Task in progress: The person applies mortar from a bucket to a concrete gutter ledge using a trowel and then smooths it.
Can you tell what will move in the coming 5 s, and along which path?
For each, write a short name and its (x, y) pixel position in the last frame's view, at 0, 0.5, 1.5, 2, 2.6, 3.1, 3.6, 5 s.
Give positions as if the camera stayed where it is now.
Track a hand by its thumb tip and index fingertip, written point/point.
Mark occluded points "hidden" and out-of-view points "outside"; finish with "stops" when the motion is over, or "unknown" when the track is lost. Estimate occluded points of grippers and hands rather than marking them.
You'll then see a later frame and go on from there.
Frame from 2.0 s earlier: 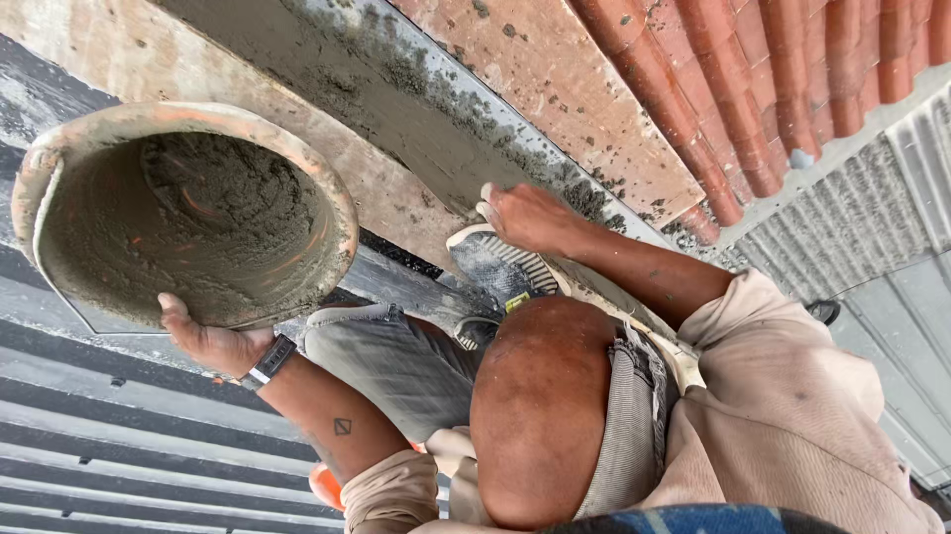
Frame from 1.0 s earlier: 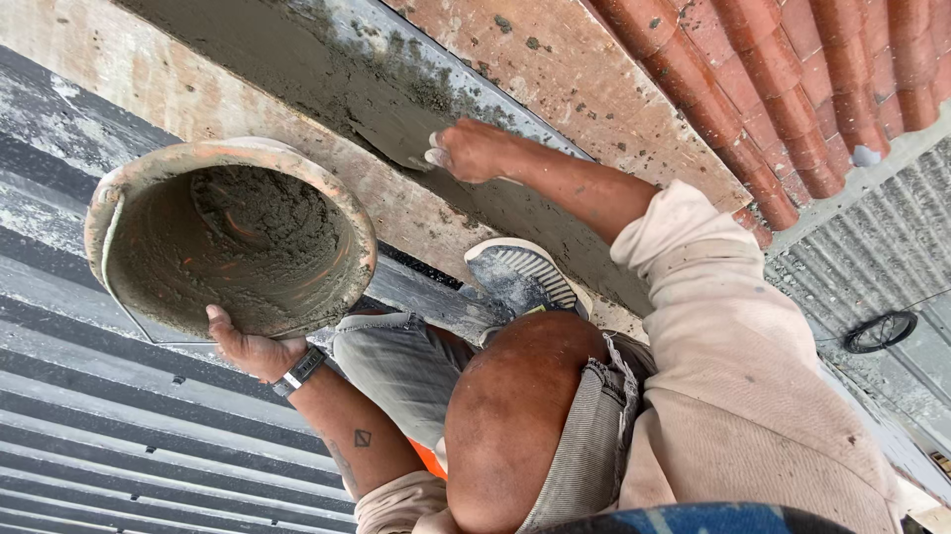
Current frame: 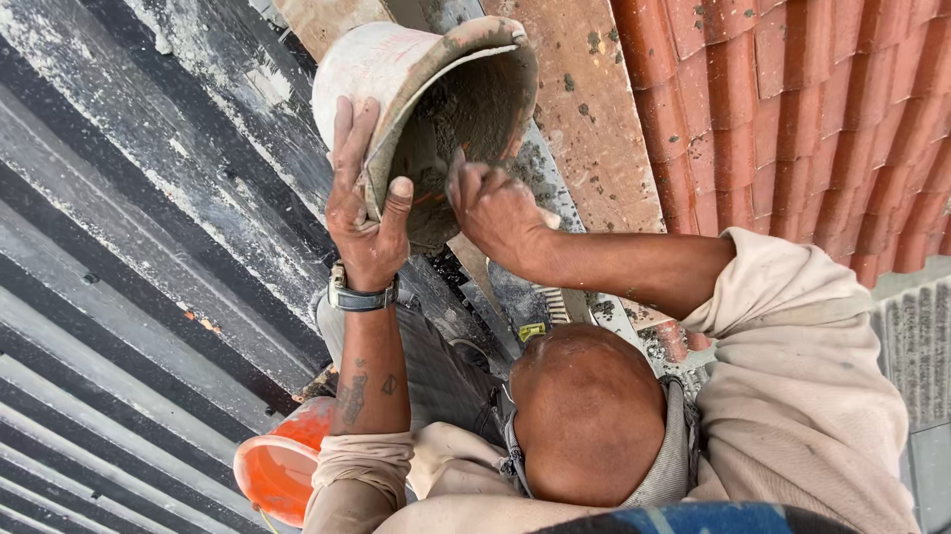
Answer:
mortar-coated plastic bucket: (426, 126) (408, 140) (261, 212) (264, 208) (263, 205) (271, 196) (275, 188) (263, 182)
wooden-handled trowel: (458, 160) (432, 237) (502, 121) (472, 130) (463, 113) (481, 144) (520, 164) (519, 126)
left hand: (411, 183)/(379, 125) (368, 224)/(338, 141) (195, 272)/(200, 243) (191, 263)/(203, 236) (190, 251)/(203, 231) (192, 238)/(211, 218) (206, 219)/(208, 205) (188, 222)/(200, 216)
right hand: (491, 188)/(455, 153) (445, 272)/(437, 228) (504, 138)/(494, 129) (481, 125)/(484, 142) (478, 115)/(472, 130) (497, 143)/(498, 161) (517, 181)/(525, 172) (527, 159)/(516, 154)

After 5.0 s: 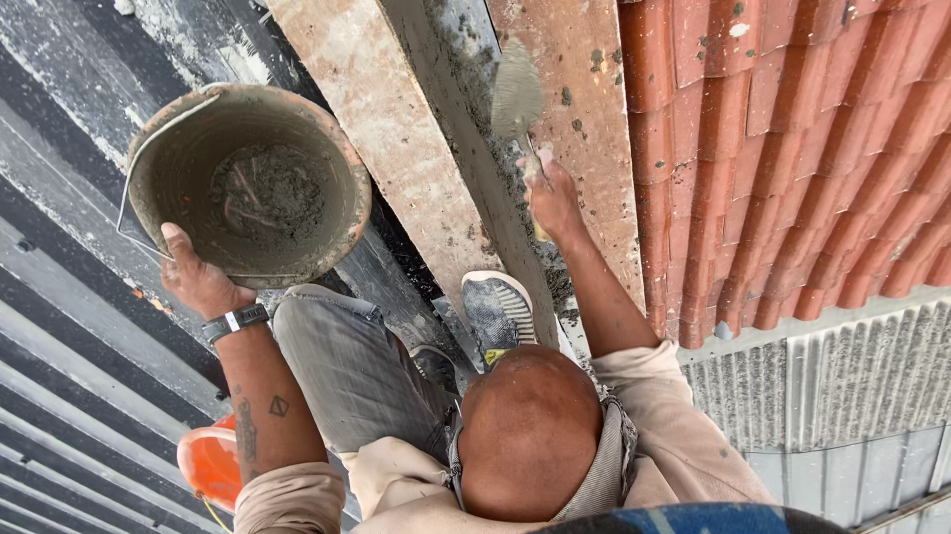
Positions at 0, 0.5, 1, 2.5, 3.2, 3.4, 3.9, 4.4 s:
mortar-coated plastic bucket: (248, 185) (274, 184) (279, 198) (355, 177) (276, 199) (305, 186) (223, 156) (273, 187)
wooden-handled trowel: (528, 136) (490, 185) (474, 134) (409, 220) (366, 203) (323, 251) (485, 169) (508, 60)
left hand: (165, 231)/(181, 218) (182, 226)/(203, 209) (204, 236)/(213, 222) (311, 244)/(319, 209) (229, 269)/(229, 243) (272, 268)/(256, 231) (141, 265)/(142, 218) (187, 272)/(190, 244)
right hand: (533, 174)/(522, 166) (503, 185)/(513, 207) (488, 129)/(494, 158) (422, 252)/(422, 226) (382, 272)/(386, 227) (326, 308)/(330, 296) (493, 243)/(472, 209) (488, 102)/(506, 88)

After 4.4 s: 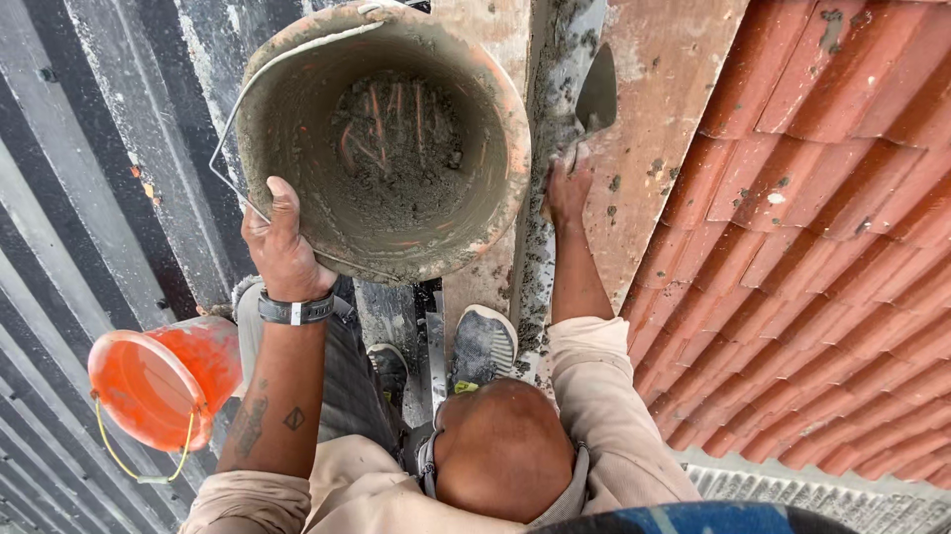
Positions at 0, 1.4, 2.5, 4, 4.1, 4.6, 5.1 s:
mortar-coated plastic bucket: (382, 144) (324, 116) (336, 107) (303, 100) (307, 82) (501, 166) (497, 167)
wooden-handled trowel: (582, 131) (542, 218) (556, 180) (501, 189) (524, 197) (526, 187) (519, 202)
left hand: (272, 183)/(281, 160) (259, 138)/(268, 113) (259, 140)/(256, 117) (241, 124)/(258, 101) (239, 131)/(255, 98) (450, 204)/(455, 151) (464, 216)/(476, 192)
right hand: (551, 156)/(570, 152) (548, 219)/(541, 221) (547, 186)/(569, 182) (523, 215)/(532, 206) (535, 231)/(549, 219) (543, 201)/(501, 195) (521, 238)/(536, 229)

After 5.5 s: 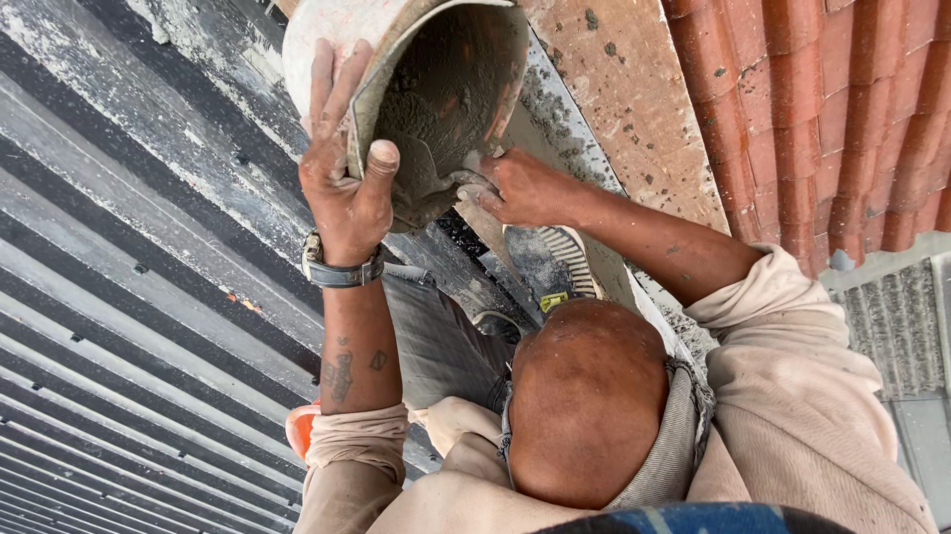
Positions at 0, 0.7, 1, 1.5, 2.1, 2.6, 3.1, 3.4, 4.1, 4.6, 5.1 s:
mortar-coated plastic bucket: (409, 96) (244, 207) (292, 229) (296, 208) (299, 197) (287, 233) (298, 229) (298, 221) (307, 226) (310, 216) (311, 185)
wooden-handled trowel: (449, 178) (556, 118) (520, 103) (495, 66) (464, 32) (531, 132) (515, 128) (530, 110) (495, 49) (466, 70) (478, 86)
left hand: (397, 152)/(383, 84) (222, 271)/(220, 239) (258, 281)/(254, 270) (258, 254)/(248, 245) (252, 236)/(246, 224) (246, 269)/(242, 253) (254, 267)/(250, 257) (252, 258)/(251, 248) (258, 264)/(249, 253) (261, 247)/(252, 231) (267, 226)/(255, 208)
right hand: (484, 197)/(487, 170) (552, 131)/(552, 110) (534, 123)/(533, 105) (521, 88)/(523, 81) (493, 47)/(493, 38) (553, 137)/(554, 124) (538, 140)/(539, 132) (546, 123)/(554, 115) (507, 69)/(522, 58) (496, 81)/(494, 61) (495, 89)/(494, 95)

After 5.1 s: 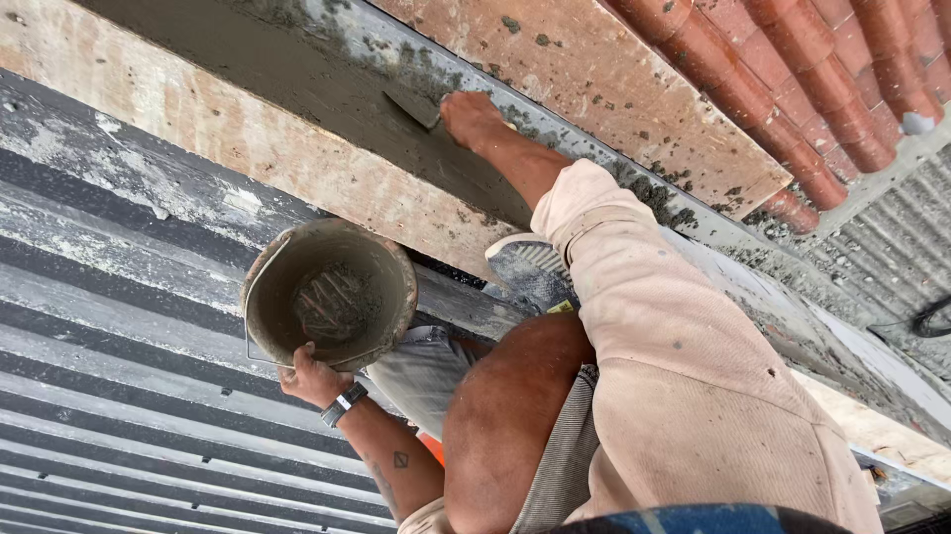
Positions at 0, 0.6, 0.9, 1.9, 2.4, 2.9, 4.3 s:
mortar-coated plastic bucket: (330, 295) (259, 262) (344, 233) (269, 285) (352, 293) (344, 293) (330, 289)
wooden-handled trowel: (434, 119) (419, 208) (411, 169) (440, 96) (399, 35) (410, 87) outside
left hand: (310, 352)/(295, 339) (266, 346)/(247, 329) (334, 307)/(317, 283) (244, 387)/(231, 343) (315, 354)/(322, 338) (303, 350)/(307, 332) (291, 346)/(301, 330)
right hand: (451, 113)/(454, 117) (480, 199)/(468, 171) (464, 178)/(434, 138) (477, 115)/(465, 105) (427, 48)/(424, 26) (453, 81)/(441, 57) outside

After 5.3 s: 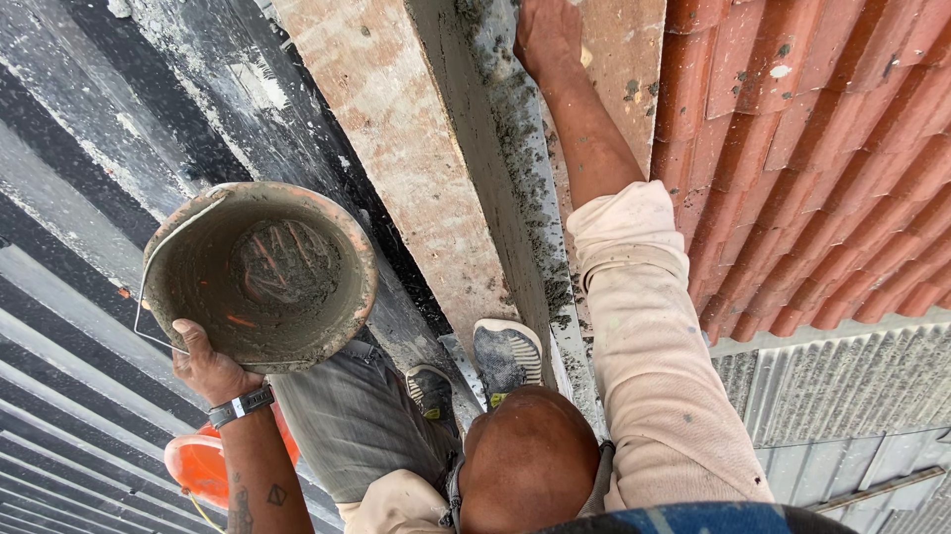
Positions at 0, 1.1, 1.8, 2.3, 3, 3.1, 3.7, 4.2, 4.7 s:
mortar-coated plastic bucket: (260, 276) (264, 291) (269, 274) (284, 275) (344, 285) (343, 283) (333, 279) (346, 279) (338, 278)
wooden-handled trowel: (523, 12) (526, 100) (478, 119) (488, 222) (507, 108) (503, 111) (520, 183) (565, 169) (542, 119)
left hand: (174, 322)/(189, 299) (183, 330)/(193, 307) (178, 316)/(198, 296) (205, 312)/(216, 294) (294, 317)/(279, 297) (291, 320)/(278, 301) (282, 310)/(269, 287) (298, 312)/(287, 292) (292, 317)/(278, 298)
right hand: (543, 20)/(537, 9) (521, 116)/(531, 107) (504, 134)/(499, 138) (516, 229)/(507, 233) (509, 135)/(516, 124) (508, 142)/(514, 133) (514, 214)/(536, 195) (573, 174)/(601, 162) (556, 136)/(540, 121)

